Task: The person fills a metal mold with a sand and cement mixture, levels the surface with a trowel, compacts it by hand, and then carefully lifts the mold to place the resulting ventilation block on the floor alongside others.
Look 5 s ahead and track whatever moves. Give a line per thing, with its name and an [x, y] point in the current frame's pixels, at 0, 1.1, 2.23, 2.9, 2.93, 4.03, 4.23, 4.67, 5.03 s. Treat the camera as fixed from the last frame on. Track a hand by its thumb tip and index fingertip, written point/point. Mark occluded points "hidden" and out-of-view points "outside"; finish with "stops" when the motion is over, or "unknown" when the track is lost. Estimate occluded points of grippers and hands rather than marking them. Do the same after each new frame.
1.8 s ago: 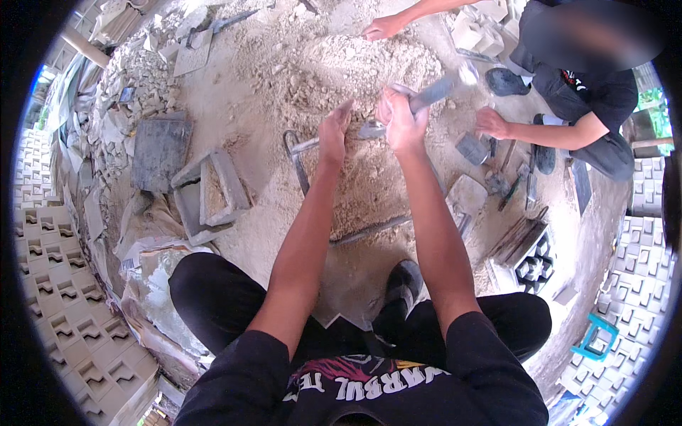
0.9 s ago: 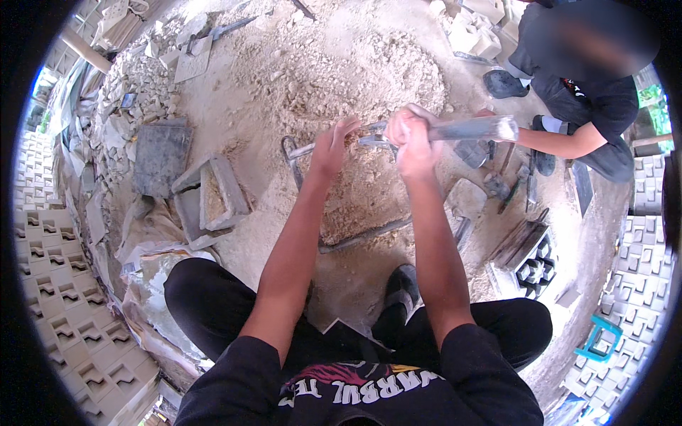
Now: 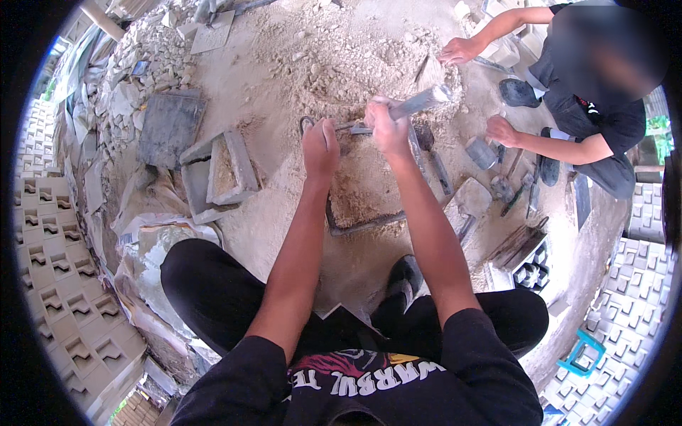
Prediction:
metal tamper with block head: [396, 111] [450, 125] [395, 109] [369, 130] [368, 127] [377, 170] [445, 181] [475, 175] [455, 157]
left hand: [325, 120]/[332, 121] [379, 126]/[379, 106] [324, 125]/[339, 124] [294, 148]/[312, 131] [294, 148]/[312, 132] [323, 169]/[323, 154] [365, 183]/[339, 160] [400, 165]/[403, 138] [371, 144]/[371, 122]
right hand: [370, 101]/[375, 119] [425, 106]/[425, 114] [366, 108]/[371, 128] [348, 115]/[350, 142] [347, 117]/[349, 145] [366, 163]/[360, 183] [444, 159]/[421, 171] [482, 153]/[460, 162] [458, 133]/[437, 145]

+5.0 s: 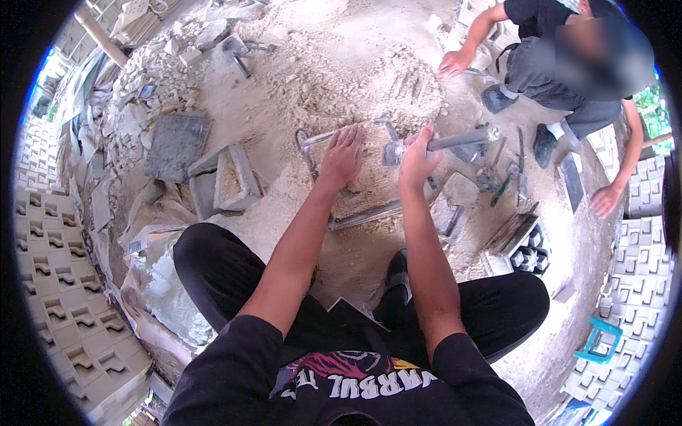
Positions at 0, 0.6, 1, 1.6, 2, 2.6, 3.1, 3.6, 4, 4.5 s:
metal tamper with block head: [432, 146] [349, 125] [349, 114] [364, 104] [409, 125] [363, 115] [338, 115] [391, 130] [462, 156] [451, 167]
left hand: [360, 149]/[359, 129] [315, 150]/[316, 134] [307, 154]/[309, 137] [330, 154]/[317, 138] [379, 169]/[377, 146] [314, 145]/[313, 130] [309, 147]/[311, 136] [354, 153]/[339, 135] [398, 181]/[389, 150] [391, 157]/[385, 131]
right hand: [432, 124]/[415, 137] [339, 106]/[333, 129] [336, 101]/[329, 124] [353, 91]/[345, 114] [406, 103]/[388, 125] [350, 96]/[340, 118] [331, 107]/[331, 129] [380, 113]/[378, 135] [455, 139]/[447, 155] [447, 154]/[438, 171]

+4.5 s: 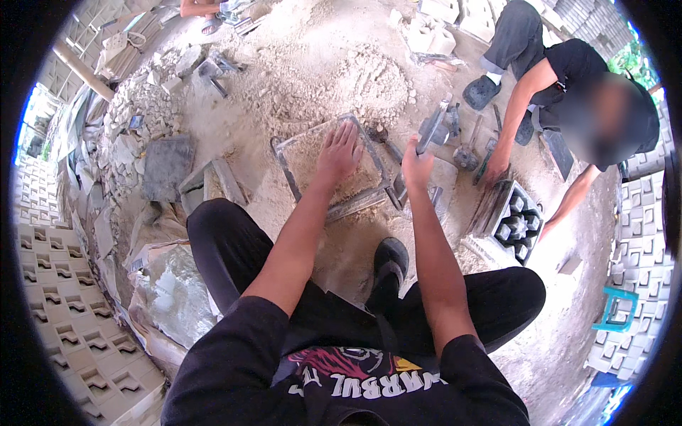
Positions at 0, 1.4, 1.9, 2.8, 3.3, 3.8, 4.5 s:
metal tamper with block head: [420, 149] [405, 195] stops
steel trowel: [386, 142] [375, 124] [375, 108] [402, 118] [400, 117] [373, 114] [387, 136]
left hand: [361, 150]/[352, 126] [344, 158]/[336, 134] [342, 154]/[335, 134] [353, 138]/[340, 120] [371, 167]/[373, 158] [331, 189]/[327, 173] [328, 179]/[319, 158]
right hand: [412, 136]/[408, 155] [371, 125]/[385, 127] [385, 123]/[399, 123] [427, 142]/[436, 130] [425, 136]/[435, 122] [403, 130]/[412, 106] [405, 157]/[418, 147]

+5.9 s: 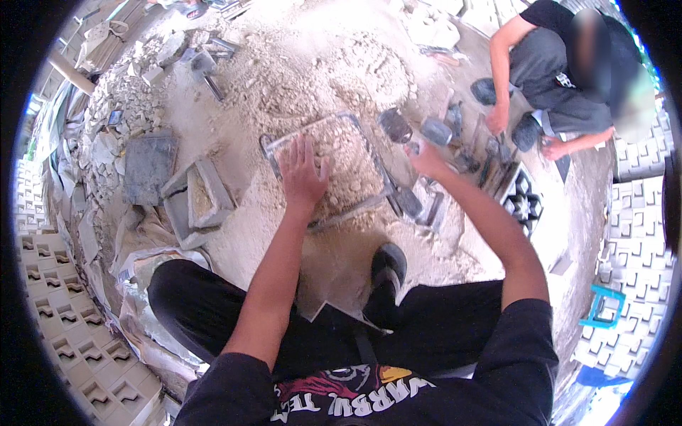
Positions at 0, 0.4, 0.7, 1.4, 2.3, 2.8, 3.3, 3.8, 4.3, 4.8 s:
steel trowel: [401, 132] [359, 108] [351, 103] [348, 154] [405, 140] [386, 141] [401, 135] [395, 130] [394, 131] [399, 136]
left hand: [323, 159]/[305, 138] [328, 165]/[308, 140] [328, 165]/[307, 142] [289, 149]/[286, 137] [303, 129]/[293, 127] [336, 168]/[305, 139] [361, 140]/[348, 118] [367, 182]/[365, 155] [331, 197]/[328, 171] [318, 187]/[299, 165]
right hand: [403, 147]/[418, 147] [359, 115]/[367, 118] [349, 104]/[358, 110] [366, 172]/[382, 169] [423, 167]/[435, 156] [406, 166]/[418, 154] [417, 160]/[429, 148] [413, 153]/[425, 137] [412, 152]/[426, 128] [416, 159]/[429, 136]

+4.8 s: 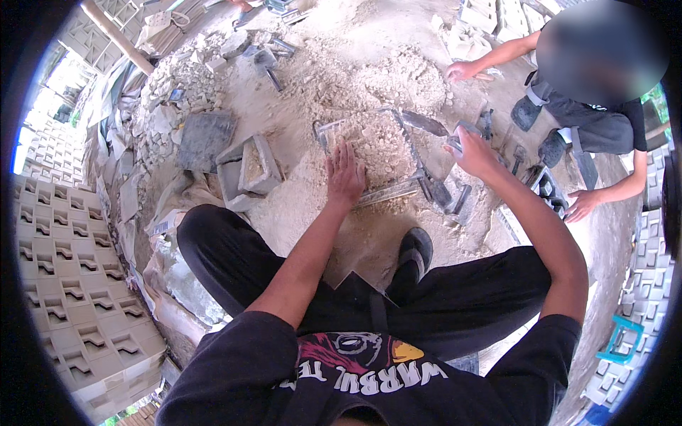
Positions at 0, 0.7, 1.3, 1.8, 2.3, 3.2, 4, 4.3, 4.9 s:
steel trowel: [434, 128] [420, 122] [437, 129] [437, 120] [433, 113] [414, 125] [402, 115] [407, 115] [459, 138]
left hand: [362, 167]/[348, 146] [367, 145]/[345, 125] [404, 144]/[401, 123] [407, 176]/[412, 159] [368, 162]/[362, 142] [354, 136]/[341, 120] [361, 169]/[353, 148] [388, 176]/[373, 150] [415, 152]/[412, 136]
right hand: [448, 148]/[460, 130] [439, 142]/[450, 127] [453, 149]/[464, 139] [456, 141]/[465, 127] [452, 135]/[462, 120] [431, 145]/[444, 136] [419, 133]/[431, 119] [426, 134]/[439, 119] [471, 160]/[485, 153]

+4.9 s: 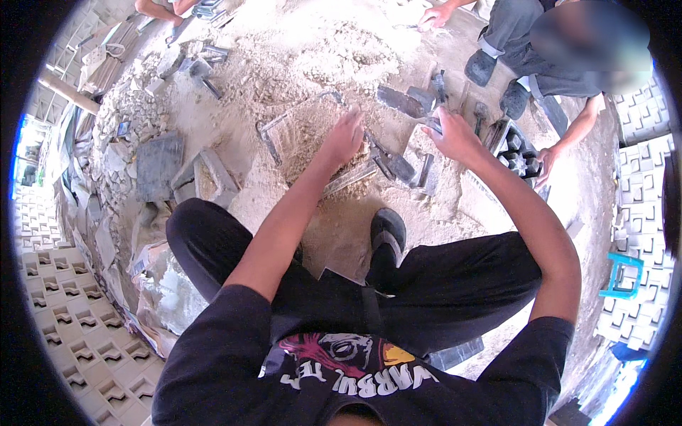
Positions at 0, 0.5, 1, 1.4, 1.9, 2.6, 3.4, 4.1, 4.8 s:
steel trowel: [409, 106] [388, 102] [390, 100] [356, 84] [355, 90] [374, 95] [354, 95] [361, 97] [364, 91]
left hand: [365, 131]/[360, 114] [356, 122]/[352, 103] [340, 110]/[338, 93] [306, 130]/[303, 117] [294, 132]/[285, 116] [366, 147]/[368, 129] [304, 131]/[296, 114] [317, 136]/[305, 116] [315, 143]/[300, 125]
right hand: [426, 128]/[441, 118] [408, 121]/[421, 111] [410, 121]/[421, 110] [378, 103]/[392, 90] [375, 108]/[390, 86] [392, 113]/[407, 97] [379, 113]/[394, 98] [386, 116]/[399, 102] [388, 111]/[400, 99]

